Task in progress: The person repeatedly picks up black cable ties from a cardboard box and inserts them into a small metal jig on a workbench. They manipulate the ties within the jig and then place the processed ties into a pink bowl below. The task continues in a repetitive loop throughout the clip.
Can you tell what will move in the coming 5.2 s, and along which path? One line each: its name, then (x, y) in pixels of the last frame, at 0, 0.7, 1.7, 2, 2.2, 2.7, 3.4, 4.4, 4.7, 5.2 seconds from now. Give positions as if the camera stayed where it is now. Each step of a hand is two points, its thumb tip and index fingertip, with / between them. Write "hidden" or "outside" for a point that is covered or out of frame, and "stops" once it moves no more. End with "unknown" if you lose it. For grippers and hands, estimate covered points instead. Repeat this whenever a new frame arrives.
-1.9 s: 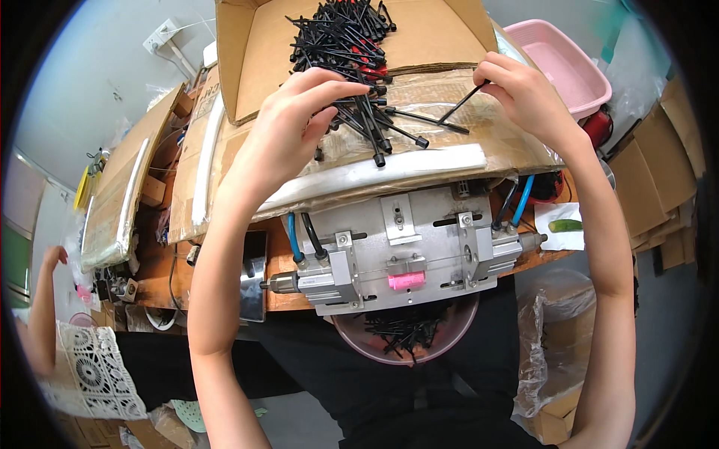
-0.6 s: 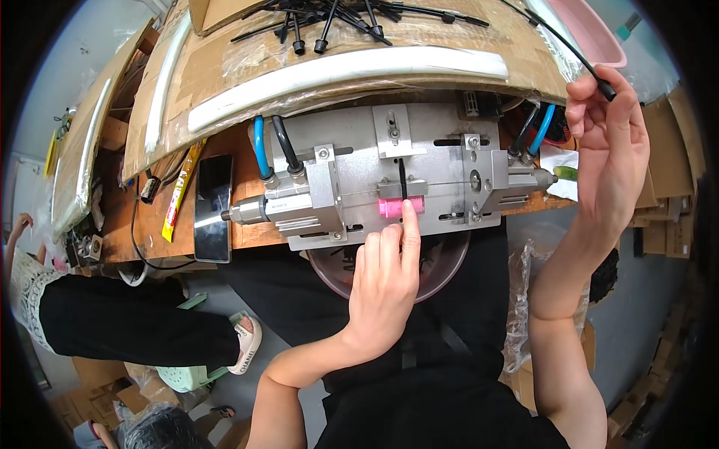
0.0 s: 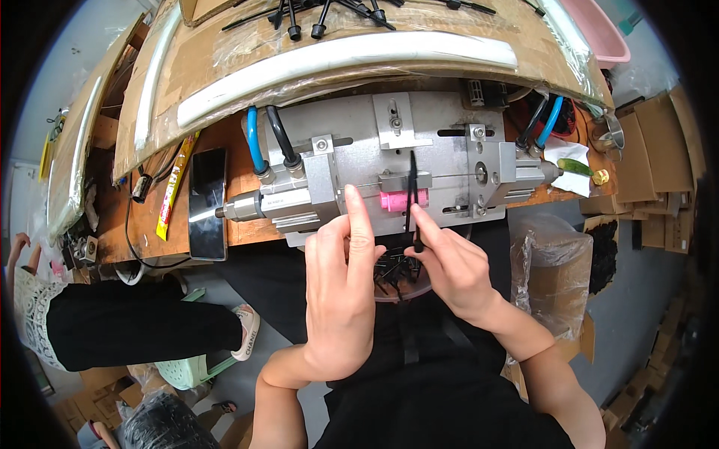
black cable tie: hidden hidden (412, 176) (408, 190) hidden hidden hidden hidden hidden hidden
black cable tie: hidden hidden (624, 39) (452, 187) (409, 195) (406, 209) hidden hidden hidden hidden
black cable tie: hidden hidden hidden hidden hidden hidden outside (485, 186) (406, 198) (405, 212)
left hand: (368, 254)/(361, 186) (324, 31)/(327, 17) (401, 248)/(409, 192) (386, 254)/(384, 188) (374, 261)/(367, 195) (317, 56)/(308, 8) unknown
right hand: (415, 246)/(419, 200) (412, 14)/outside (603, 105)/(605, 71) (440, 242)/(449, 197) (417, 248)/(410, 205) (456, 186)/(456, 140) outside (471, 231)/(488, 191) (412, 252)/(405, 206) (453, 4)/outside

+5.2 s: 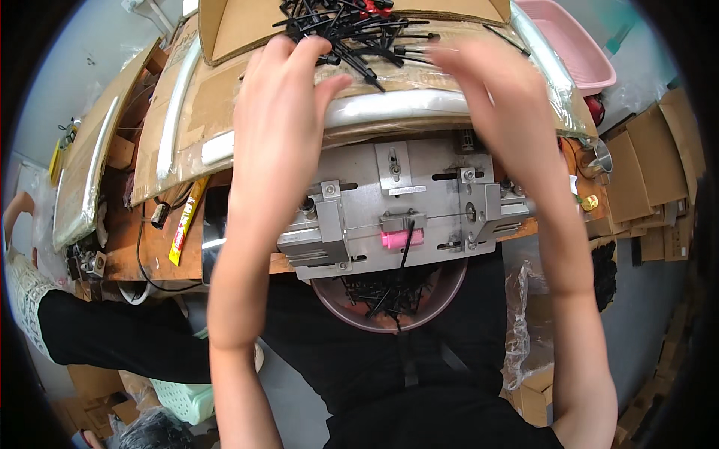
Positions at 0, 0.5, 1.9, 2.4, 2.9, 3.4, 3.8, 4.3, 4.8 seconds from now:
black cable tie: hidden (424, 13) hidden (499, 189) (405, 233) hidden hidden hidden hidden
black cable tie: hidden hidden hidden hidden hidden (406, 219) (406, 219) (454, 272) hidden
left hand: (332, 74)/(324, 47) outside (395, 289)/(403, 240) (390, 285)/(404, 234) (320, 98)/(318, 88) (402, 287)/(409, 237) (401, 286)/(408, 235) (438, 352)/(452, 315) (347, 262)/(364, 217)
right hand: (449, 63)/(438, 49) (461, 14)/(451, 12) (584, 20)/(557, 4) (478, 258)/(498, 204) (403, 284)/(406, 241) (453, 266)/(470, 216) (452, 269)/(471, 219) (448, 300)/(434, 290) (414, 296)/(414, 277)

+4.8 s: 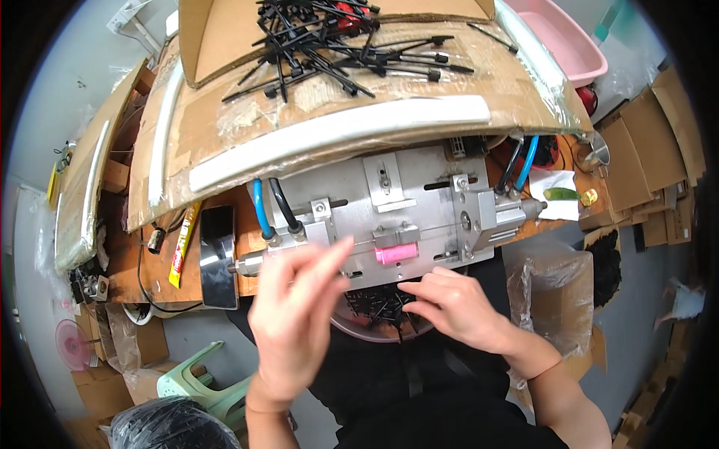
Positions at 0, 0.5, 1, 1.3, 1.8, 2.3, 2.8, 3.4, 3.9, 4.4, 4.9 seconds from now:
black cable tie: hidden hidden (314, 112) (309, 128) (301, 163) (394, 229) (398, 251) hidden hidden hidden hidden
black cable tie: hidden hidden hidden hidden hidden hidden (415, 246) (397, 259) hidden hidden hidden
black cable tie: hidden hidden hidden hidden hidden hidden hidden hidden (241, 129) (321, 179) (396, 229)
black cable tie: hidden hidden hidden hidden hidden hidden hidden hidden (414, 55) (478, 60) (582, 91)
left hand: (336, 282)/(347, 239) (356, 36)/(352, 16) (317, 127)/(316, 109) (286, 115)/(286, 108) (326, 252)/(314, 206) (402, 292)/(398, 244) (381, 307)/(367, 249) (246, 125)/(255, 97) (231, 132)/(229, 122) (323, 289)/(330, 264) (394, 296)/(401, 247)
right hand: (410, 308)/(409, 289) (424, 43)/(424, 37) (383, 34)/(388, 31) (411, 27)/(413, 15) (380, 53)/(391, 43) outside (419, 295)/(417, 257) (429, 259)/(427, 215) (448, 46)/(446, 38) (529, 25)/(510, 5) (597, 151)/(581, 109)

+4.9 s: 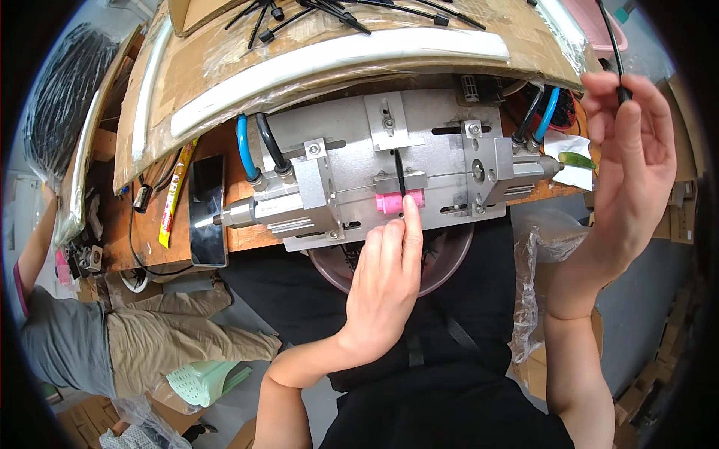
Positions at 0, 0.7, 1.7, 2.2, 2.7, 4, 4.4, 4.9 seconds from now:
black cable tie: (613, 45) (401, 194) hidden hidden hidden hidden hidden hidden
black cable tie: hidden hidden hidden (273, 34) (402, 179) hidden hidden hidden
black cable tie: hidden hidden hidden hidden (258, 59) (280, 61) (402, 177) (404, 197)
left hand: (396, 253)/(407, 197) (375, 290)/(378, 228) (242, 14)/outside (270, 116)/(251, 33) (397, 250)/(401, 197) (270, 141)/(281, 90) (399, 249)/(403, 198) (387, 269)/(380, 207)
right hand: (630, 109)/(612, 63) (408, 251)/(405, 203) outside unknown

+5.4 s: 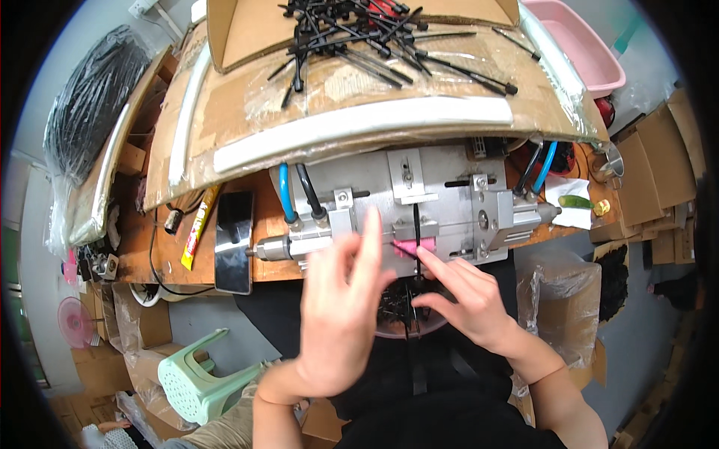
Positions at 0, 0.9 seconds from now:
left hand: (377, 267)/(377, 203) (304, 154)/(303, 137)
right hand: (422, 296)/(425, 245) (517, 44)/(506, 19)

